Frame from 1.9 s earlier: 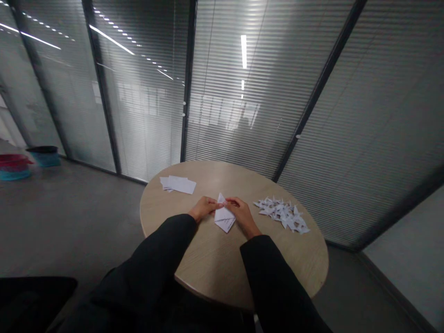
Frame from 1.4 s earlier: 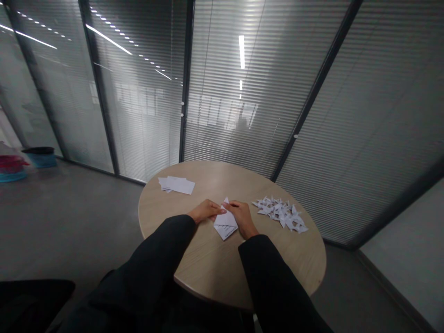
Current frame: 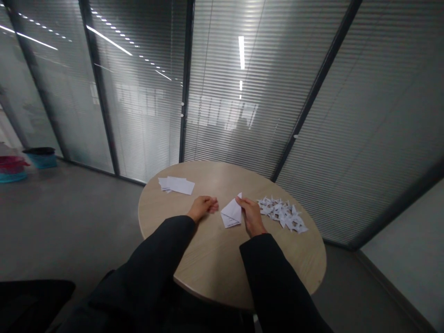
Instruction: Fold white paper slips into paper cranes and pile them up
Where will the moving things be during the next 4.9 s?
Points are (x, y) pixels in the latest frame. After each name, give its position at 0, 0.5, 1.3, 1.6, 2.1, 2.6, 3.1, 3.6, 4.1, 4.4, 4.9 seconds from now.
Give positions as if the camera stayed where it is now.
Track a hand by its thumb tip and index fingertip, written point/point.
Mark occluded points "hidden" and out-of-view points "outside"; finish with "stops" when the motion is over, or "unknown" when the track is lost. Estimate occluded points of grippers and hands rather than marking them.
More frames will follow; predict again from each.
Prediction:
partly folded white printed paper: (232, 213) (221, 223) (225, 211) (226, 210) (220, 207) (219, 207) (220, 205) (219, 209) (215, 207) stops
left hand: (222, 199)/(219, 205) (228, 216)/(223, 219) (225, 224)/(227, 196) (223, 216)/(227, 196) (220, 198)/(219, 204) (219, 198)/(218, 204) (217, 196)/(217, 201) (219, 197)/(220, 203) (214, 193)/(216, 199) (212, 191)/(215, 198) (216, 194)/(214, 199)
right hand: (234, 198)/(236, 202) (228, 199)/(228, 202) (235, 197)/(234, 200) (235, 196)/(234, 199) (229, 199)/(230, 196) (224, 202)/(222, 203) (227, 203)/(230, 202) (227, 202)/(226, 199) (226, 204)/(218, 200) (225, 206)/(216, 202) (223, 208)/(214, 203)

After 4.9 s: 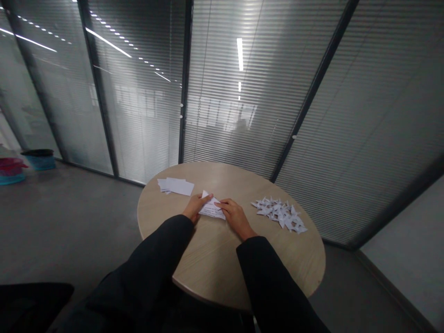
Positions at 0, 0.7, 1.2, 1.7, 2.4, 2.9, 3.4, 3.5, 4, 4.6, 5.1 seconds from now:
right hand: (222, 209)/(213, 204) (218, 207)/(218, 212) (218, 209)/(218, 212) (217, 209)/(218, 213) stops

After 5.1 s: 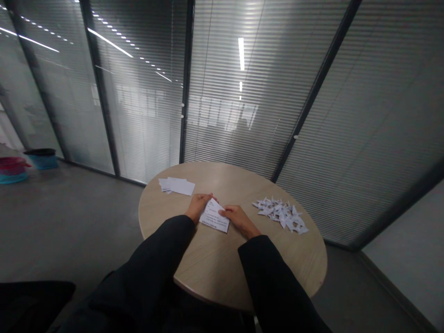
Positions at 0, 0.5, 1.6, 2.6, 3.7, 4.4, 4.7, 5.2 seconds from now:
left hand: (215, 194)/(216, 202) (213, 194)/(215, 203) (221, 204)/(216, 207) (222, 206)/(216, 208) (220, 201)/(215, 204) (218, 199)/(213, 202) (218, 198)/(213, 201) (221, 201)/(215, 204)

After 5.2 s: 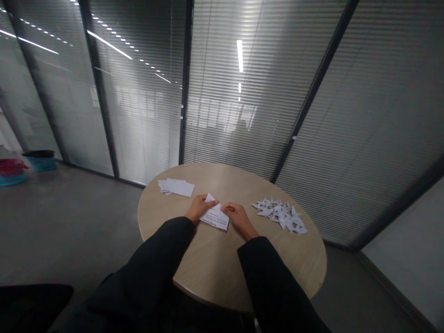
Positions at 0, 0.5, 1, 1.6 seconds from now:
left hand: (221, 203)/(215, 205) (217, 197)/(217, 203) (217, 197)/(214, 203) (214, 192)/(215, 201)

